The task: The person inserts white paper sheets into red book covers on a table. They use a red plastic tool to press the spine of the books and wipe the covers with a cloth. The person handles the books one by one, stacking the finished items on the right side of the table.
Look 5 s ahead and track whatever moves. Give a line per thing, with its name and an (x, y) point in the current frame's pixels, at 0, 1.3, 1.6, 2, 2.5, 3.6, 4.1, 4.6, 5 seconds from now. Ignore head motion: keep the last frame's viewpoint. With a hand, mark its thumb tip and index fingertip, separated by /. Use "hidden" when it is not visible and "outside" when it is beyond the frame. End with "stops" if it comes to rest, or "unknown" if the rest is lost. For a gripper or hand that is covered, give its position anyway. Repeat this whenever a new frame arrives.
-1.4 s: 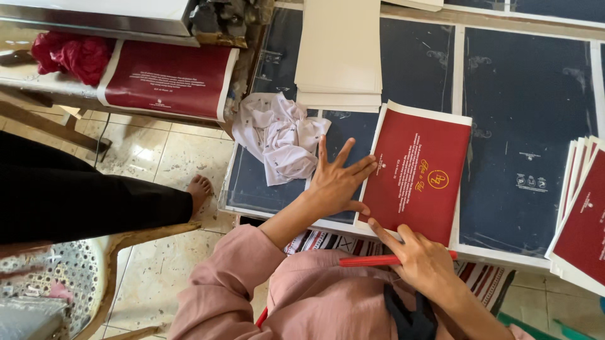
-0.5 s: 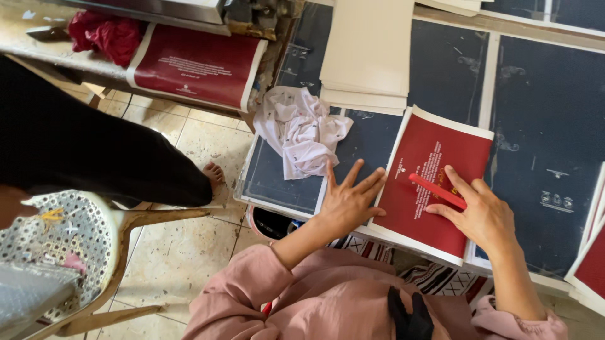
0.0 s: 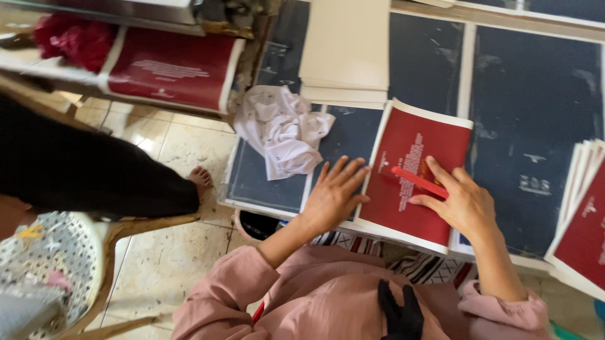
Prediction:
red plastic folding tool: (435, 189) (458, 246) (474, 131) (416, 179) (506, 140) stops
crumpled white cloth: (282, 129) (282, 129) (282, 129) (282, 129) (282, 129) (282, 129) (328, 178) (438, 145) (470, 142)
red and white printed cover: (414, 174) (423, 172) (421, 173) (421, 171) (423, 174) (423, 174) outside hidden hidden
stack of red and white covers: (581, 217) (581, 217) (581, 217) (581, 217) (581, 217) (581, 217) outside outside (573, 245)
left hand: (366, 197)/(368, 169) (373, 203)/(388, 149) (373, 203)/(387, 148) (358, 130)/(355, 105) (376, 159)/(382, 141) (373, 154)/(380, 135) (353, 202)/(351, 168) (468, 164)/(469, 130) (512, 199)/(497, 114)
right hand: (414, 203)/(430, 159) (454, 249)/(440, 235) (468, 130)/(458, 122) (398, 179)/(398, 179) (419, 279)/(448, 207) outside outside/(590, 276) outside outside

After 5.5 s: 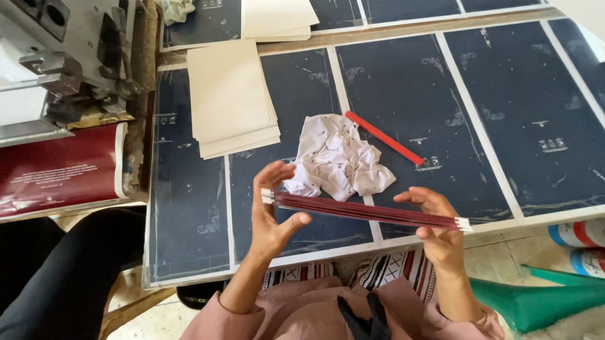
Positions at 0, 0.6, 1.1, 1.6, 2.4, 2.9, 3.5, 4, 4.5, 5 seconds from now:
red plastic folding tool: (384, 138) (384, 138) (384, 138) (384, 138) (381, 139) (458, 149) (442, 146) (459, 165) (463, 169) (499, 210)
crumpled white cloth: (336, 159) (336, 159) (336, 159) (336, 159) (343, 180) (185, 189) (178, 185) stops
stack of red and white covers: (364, 212) (377, 216) outside outside (538, 182) stops
red and white printed cover: hidden hidden hidden hidden hidden (338, 6) (338, 6) (387, 54) (394, 59) (462, 123)
left hand: (317, 219)/(279, 161) (320, 215)/(301, 197) (312, 199)/(302, 177) (317, 200)/(308, 178) (370, 214)/(369, 184) (211, 194)/(190, 172) (283, 205)/(272, 177) (350, 101)/(349, 84) (369, 109)/(363, 106) (424, 183)/(432, 175)
right hand: (417, 231)/(412, 187) (427, 245)/(433, 224) (602, 256)/(593, 247) outside (392, 166)/(392, 155) (429, 167)/(441, 168) (441, 169)/(463, 155) (450, 183)/(461, 176) (448, 180)/(451, 180) (413, 193)/(422, 185)

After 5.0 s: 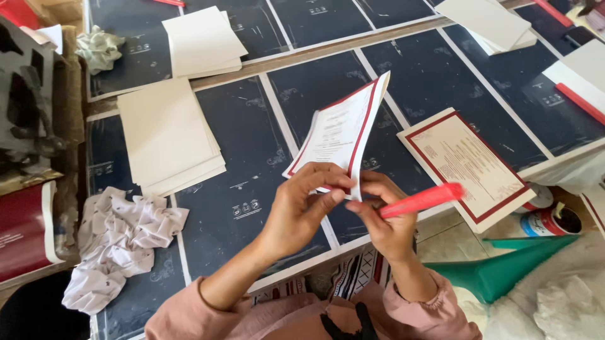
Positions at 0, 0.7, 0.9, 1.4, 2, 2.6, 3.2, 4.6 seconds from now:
red plastic folding tool: (418, 202) (452, 210) (466, 203) (491, 130) (437, 90) (383, 155) (342, 207) (306, 294)
red and white printed cover: (342, 137) (294, 165) (298, 179) (323, 201) (305, 196) (305, 196) (305, 196) (282, 198)
blank white paper sheet: hidden hidden hidden hidden (162, 127) (188, 125) (299, 192) (262, 207)
left hand: (345, 191)/(352, 183) (345, 222)/(337, 203) (337, 229)/(333, 211) (230, 160)/(226, 151) (160, 154)/(104, 157) (166, 165)/(149, 162) (266, 247)/(261, 220) (278, 244)/(250, 196)
right hand: (344, 201)/(351, 192) (356, 209)/(352, 206) (357, 218)/(358, 216) (445, 137)/(440, 134) (424, 104)/(428, 114) (368, 179)/(369, 170) (346, 230)/(350, 215) (325, 282)/(305, 263)

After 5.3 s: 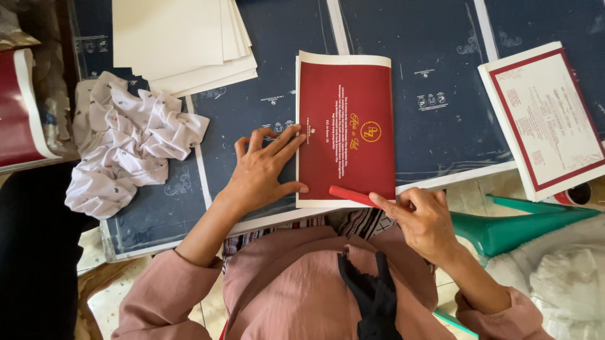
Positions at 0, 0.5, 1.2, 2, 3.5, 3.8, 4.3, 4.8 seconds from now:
red plastic folding tool: (372, 200) (376, 11) (325, 8) (371, 158) (566, 165) (536, 163) (448, 147) (388, 158)
red and white printed cover: (345, 130) (345, 128) (389, 137) stops
red and white printed cover: hidden outside outside (354, 116) (418, 130) stops
blank white paper sheet: hidden hidden hidden hidden (165, 19) (54, 69) (330, 90) (338, 116)
left hand: (306, 195)/(301, 138) (309, 191)/(303, 135) (280, 139)/(277, 117) (337, 197)/(335, 181) (138, 44)/(83, 13) outside (275, 166)/(250, 131) (296, 178)/(292, 143)
right hand: (390, 213)/(374, 198) (389, 27)/(388, 7) outside/(360, 2) (340, 208)/(342, 197) (529, 183)/(530, 182) (489, 183)/(489, 176) (398, 172)/(405, 157) (386, 175)/(393, 159)

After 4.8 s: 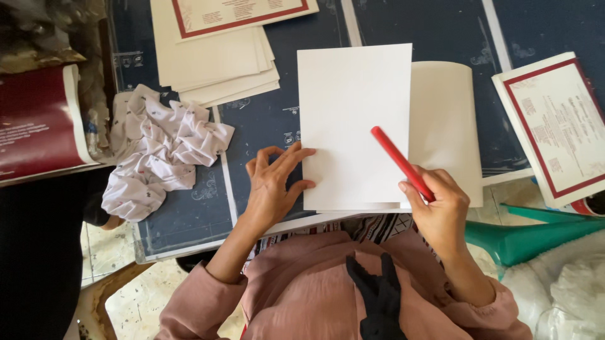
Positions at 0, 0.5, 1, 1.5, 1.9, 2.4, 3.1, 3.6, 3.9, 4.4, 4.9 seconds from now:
red plastic folding tool: (404, 164) (381, 169) (470, 230) (353, 247) (345, 241) (386, 191) outside outside (405, 158) outside (548, 250)
red and white printed cover: (437, 132) (457, 128) (449, 143) (378, 137) (358, 129) (357, 125) (390, 136) stops
blank white paper sheet: (354, 125) (350, 136) (354, 142) (323, 131) (315, 124) hidden hidden hidden hidden hidden hidden
red and white printed cover: outside outside outside hidden hidden hidden outside outside (369, 82) (443, 132) (522, 91)
left hand: (314, 184)/(311, 151) (316, 183)/(314, 151) (317, 181)/(320, 150) (318, 173)/(303, 125) (327, 188)/(310, 125) (313, 189)/(311, 138) (397, 219)/(378, 184) (354, 178)/(347, 166) (377, 166)/(379, 154) (426, 177)/(430, 179) (481, 168)/(490, 165)
right hand: (401, 181)/(409, 166) (396, 182)/(403, 169) (431, 235)/(429, 216) (356, 229)/(355, 205) (355, 226)/(353, 205) (405, 205)/(393, 187) (361, 2)/outside outside (404, 163)/(401, 155) (504, 183)/(511, 171) (472, 205)/(482, 182)

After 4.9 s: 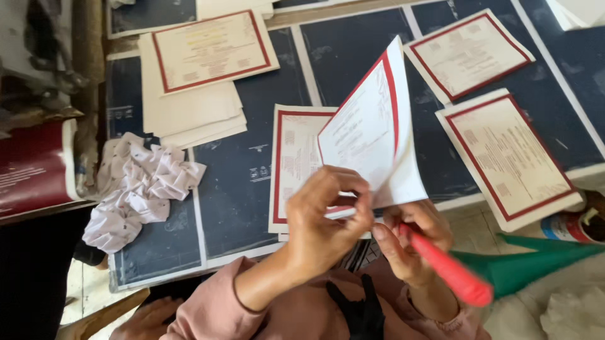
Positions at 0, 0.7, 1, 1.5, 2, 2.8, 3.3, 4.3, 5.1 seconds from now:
red plastic folding tool: (442, 263) (473, 209) (493, 156) (458, 128) (482, 128) (488, 143) (368, 206) (388, 260) (313, 273)
red and white printed cover: (373, 132) (329, 115) (353, 133) (352, 187) (353, 185) (344, 183) (344, 183) (368, 178) (316, 170)
red and white printed cover: (212, 50) (212, 50) (212, 50) (213, 48) (355, 6) (379, 27) hidden hidden hidden
blank white paper sheet: hidden hidden hidden hidden (184, 76) (191, 76) (309, 169) (304, 185) (268, 169)
left hand: (364, 193)/(366, 190) (327, 152)/(325, 151) (287, 132)/(282, 125) (243, 87)/(240, 69) (311, 60)/(289, 21) (163, 103)/(149, 94) (268, 227)/(266, 201) (273, 226)/(269, 198) (286, 239)/(273, 184)
right hand: (382, 227)/(389, 206) (377, 178)/(380, 169) (422, 149)/(424, 139) (438, 138)/(431, 140) (444, 135)/(436, 136) (432, 160)/(429, 153) (351, 222)/(362, 202) (365, 280)/(367, 279) (319, 264)/(316, 240)

